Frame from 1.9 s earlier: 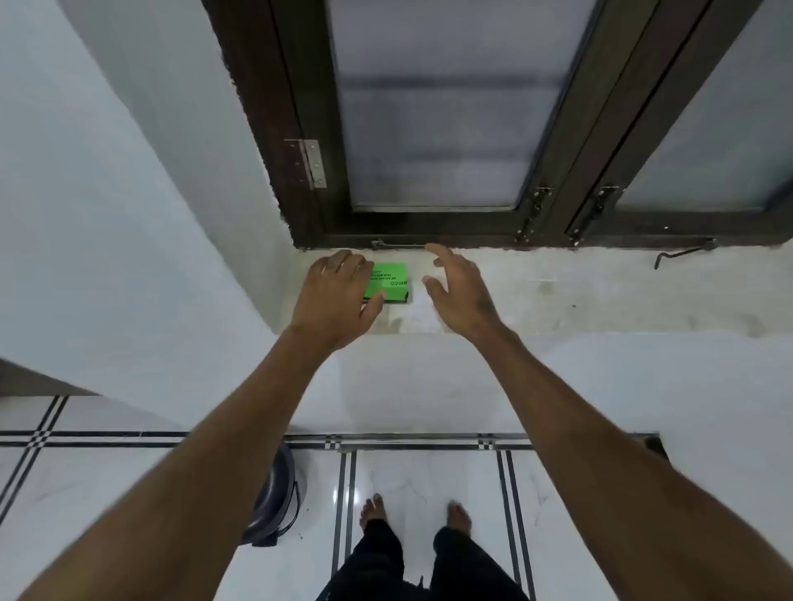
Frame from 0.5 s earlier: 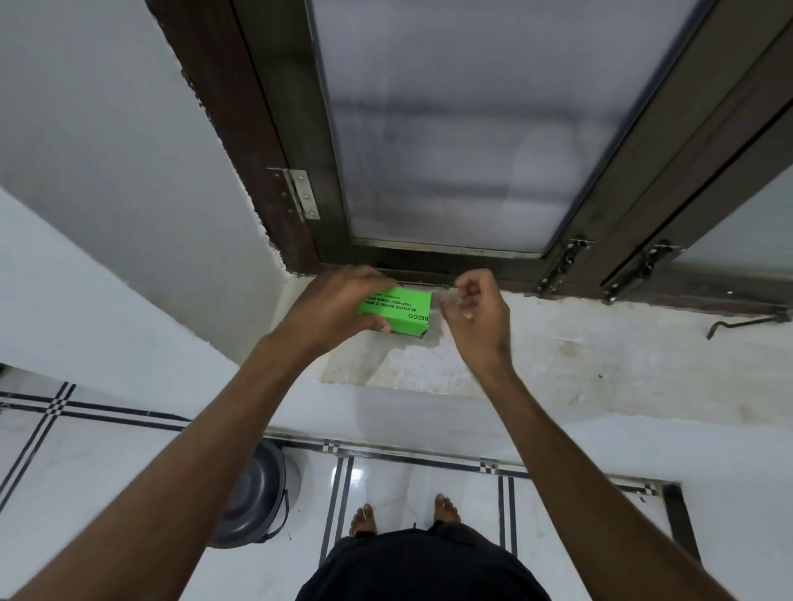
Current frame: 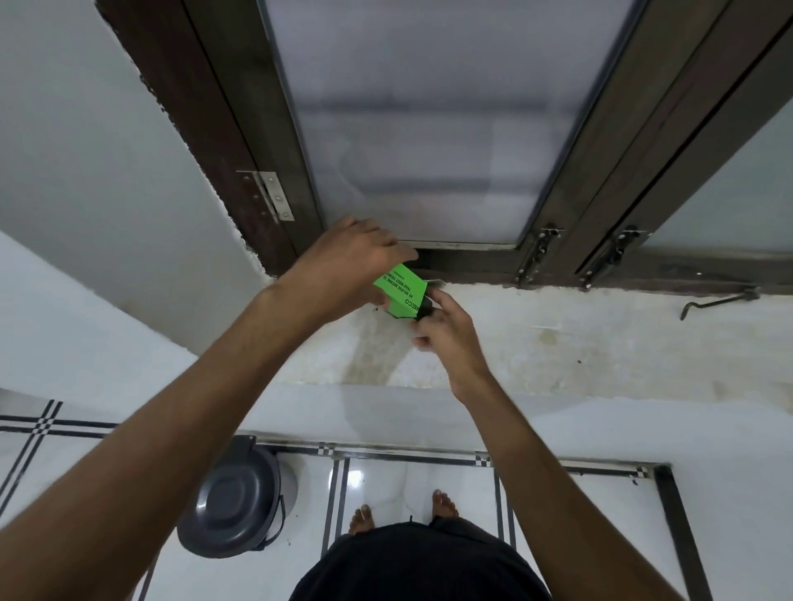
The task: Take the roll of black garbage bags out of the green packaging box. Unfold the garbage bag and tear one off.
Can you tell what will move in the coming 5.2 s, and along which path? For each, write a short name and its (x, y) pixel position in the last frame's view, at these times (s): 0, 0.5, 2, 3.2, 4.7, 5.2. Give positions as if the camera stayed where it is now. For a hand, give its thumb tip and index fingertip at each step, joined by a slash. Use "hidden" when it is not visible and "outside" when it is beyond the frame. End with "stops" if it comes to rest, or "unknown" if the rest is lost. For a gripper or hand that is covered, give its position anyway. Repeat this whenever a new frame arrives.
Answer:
green packaging box: (388, 280) (322, 323) stops
roll of black garbage bags: (426, 305) (427, 339) (445, 345) (477, 353) (450, 325) (428, 317)
single black garbage bag: hidden hidden (516, 335) (617, 355) (635, 357) (642, 366)
left hand: (383, 294)/(413, 241) (330, 345)/(335, 289) (467, 334)/(464, 332) (501, 329)/(504, 332) (449, 297)/(464, 311) (426, 284)/(439, 300)
right hand: (421, 325)/(417, 289) (437, 360)/(445, 339) (575, 310)/(558, 303) (523, 314)/(528, 339) (515, 311)/(514, 313) (504, 292)/(526, 301)

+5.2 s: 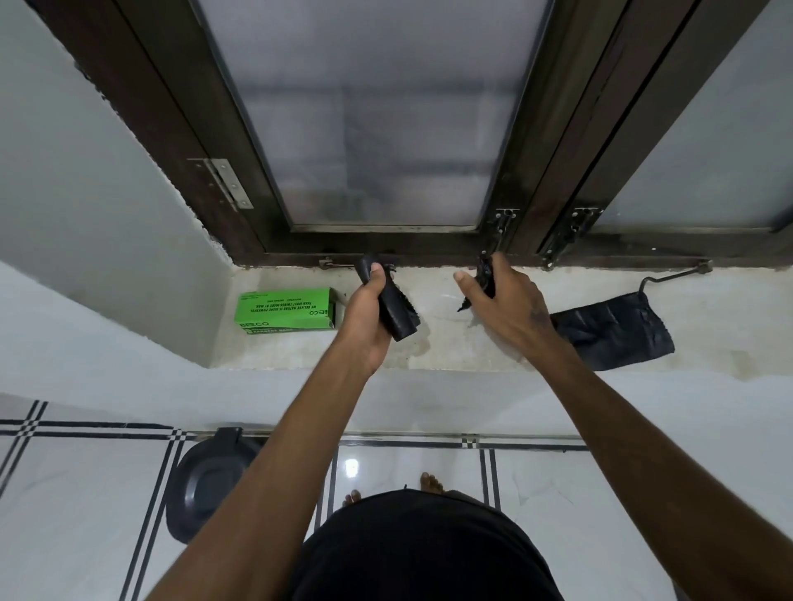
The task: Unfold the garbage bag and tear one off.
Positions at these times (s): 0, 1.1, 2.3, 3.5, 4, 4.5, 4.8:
green packaging box: (285, 311) (285, 311) (285, 311) (331, 314) (324, 320) (316, 324) (301, 322)
roll of black garbage bags: (389, 299) (353, 282) (375, 299) hidden hidden hidden hidden
single black garbage bag: (582, 335) (637, 336) (546, 328) stops
left hand: (385, 266)/(399, 282) (350, 247)/(366, 264) (360, 300)/(355, 281) (352, 331)/(337, 296) (347, 342)/(334, 301) (341, 347)/(336, 305) (322, 347)/(319, 304)
right hand: (460, 271)/(484, 280) (525, 283)/(531, 265) (400, 300)/(398, 286) (362, 307)/(362, 302) (366, 324)/(364, 317) (355, 332)/(353, 310) (337, 328)/(340, 309)

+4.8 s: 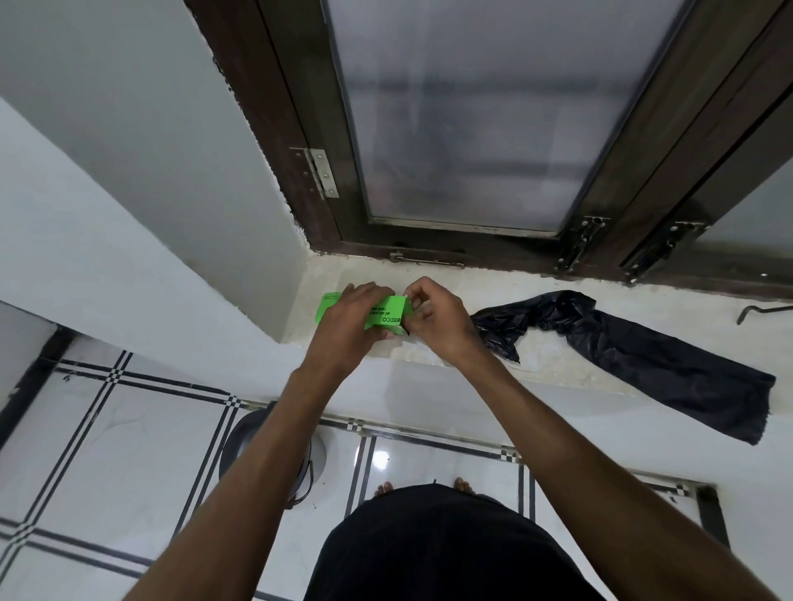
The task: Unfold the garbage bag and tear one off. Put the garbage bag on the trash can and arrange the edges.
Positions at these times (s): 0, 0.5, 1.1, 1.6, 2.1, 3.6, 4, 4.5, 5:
green packaging box: (369, 311) (322, 302) (327, 308) stops
single black garbage bag: (619, 347) (619, 347) (599, 336) (565, 378) (441, 550) outside outside outside outside
left hand: (387, 337)/(388, 296) (367, 338)/(366, 278) (612, 382)/(619, 386) (687, 489)/(666, 471) outside outside outside outside outside
right hand: (403, 320)/(407, 302) (410, 304)/(402, 286) (733, 414)/(772, 430) (613, 494)/(622, 483) outside outside outside outside outside

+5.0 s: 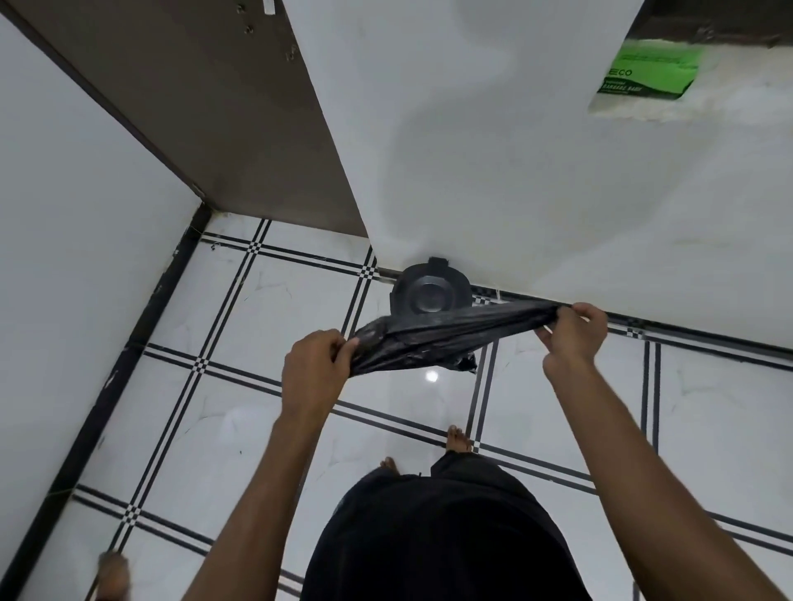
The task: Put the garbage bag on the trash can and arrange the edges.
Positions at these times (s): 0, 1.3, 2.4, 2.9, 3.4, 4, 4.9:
single black garbage bag: (440, 335) (351, 319) (370, 303) (387, 318) (419, 268) (427, 313) (430, 286)
left hand: (354, 335)/(341, 354) (262, 316)/(273, 304) (294, 294)/(295, 300) (322, 307)/(316, 311) (368, 261)/(363, 265) (397, 301)/(398, 298) (390, 278)/(398, 275)
right hand: (562, 319)/(574, 306) (440, 310)/(440, 304) (454, 317)/(450, 303) (460, 341)/(451, 322) (475, 292)/(465, 272) (463, 316)/(459, 313) (474, 287)/(470, 279)

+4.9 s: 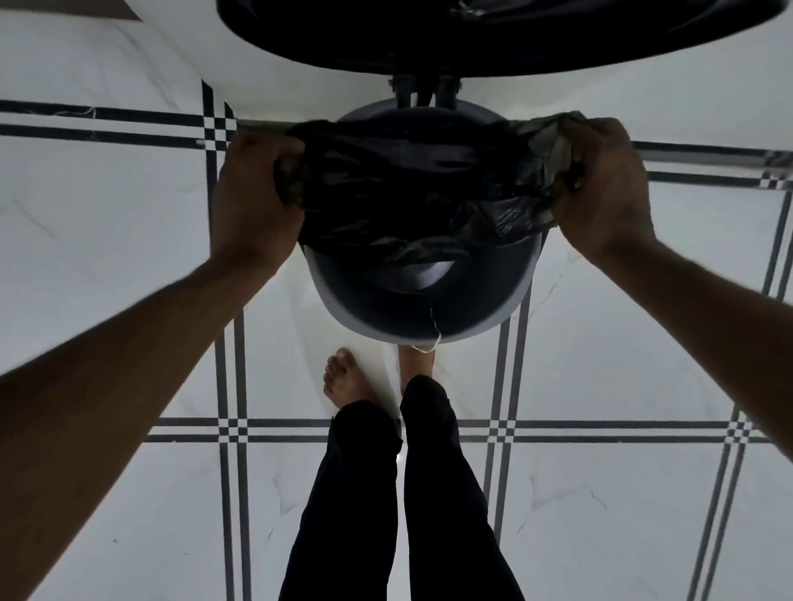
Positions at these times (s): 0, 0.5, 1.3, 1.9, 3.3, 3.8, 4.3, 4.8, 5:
single black garbage bag: (421, 188) (438, 153) (418, 200) (420, 203) (429, 204) (433, 206) (435, 202) (437, 203) (443, 199)
left hand: (279, 184)/(302, 161) (301, 168)/(313, 81) (321, 261)/(296, 241) (333, 293)/(334, 278) (356, 305)/(344, 295) (338, 326)/(351, 328) (332, 312)/(340, 312) (327, 310)/(336, 316) (333, 301)/(340, 301)
right hand: (573, 171)/(549, 138) (576, 149)/(564, 117) (530, 270)/(526, 242) (533, 300)/(512, 276) (530, 297)/(554, 283) (532, 305)/(532, 304) (523, 310)/(525, 300) (538, 307)/(544, 306) (555, 309)/(555, 294)

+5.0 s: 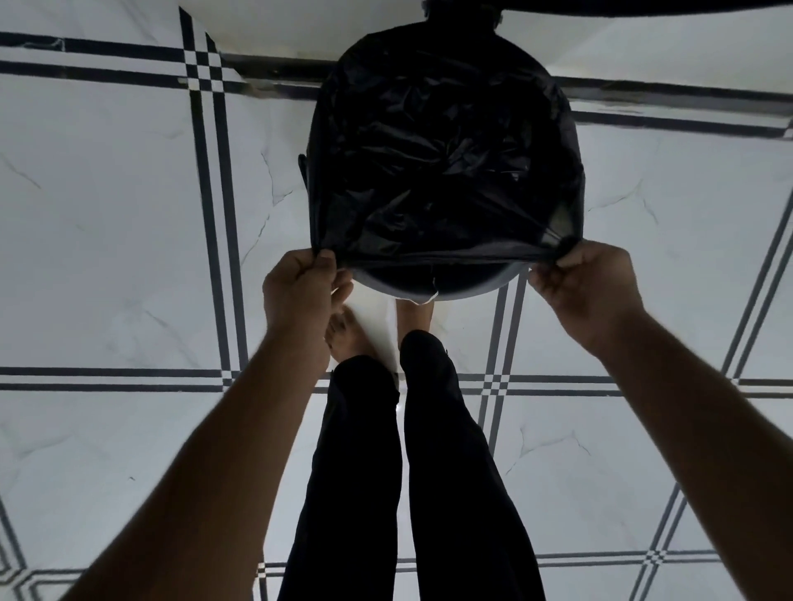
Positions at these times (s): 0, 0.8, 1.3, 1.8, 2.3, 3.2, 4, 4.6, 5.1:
single black garbage bag: (446, 146) (438, 174) (435, 177) (434, 180) (432, 179) (433, 170) (423, 164) (456, 147) (455, 160)
left hand: (330, 256)/(337, 256) (361, 270)/(361, 266) (349, 277)/(354, 281) (342, 275)/(344, 279) (344, 267)/(350, 278) (286, 213)/(302, 210) (321, 195)/(318, 201) (320, 191)/(317, 198) (348, 215)/(294, 193)
right hand: (559, 265)/(559, 250) (506, 274)/(524, 271) (522, 282)/(534, 269) (522, 291)/(532, 273) (505, 291)/(504, 284) (550, 258)/(536, 237) unknown

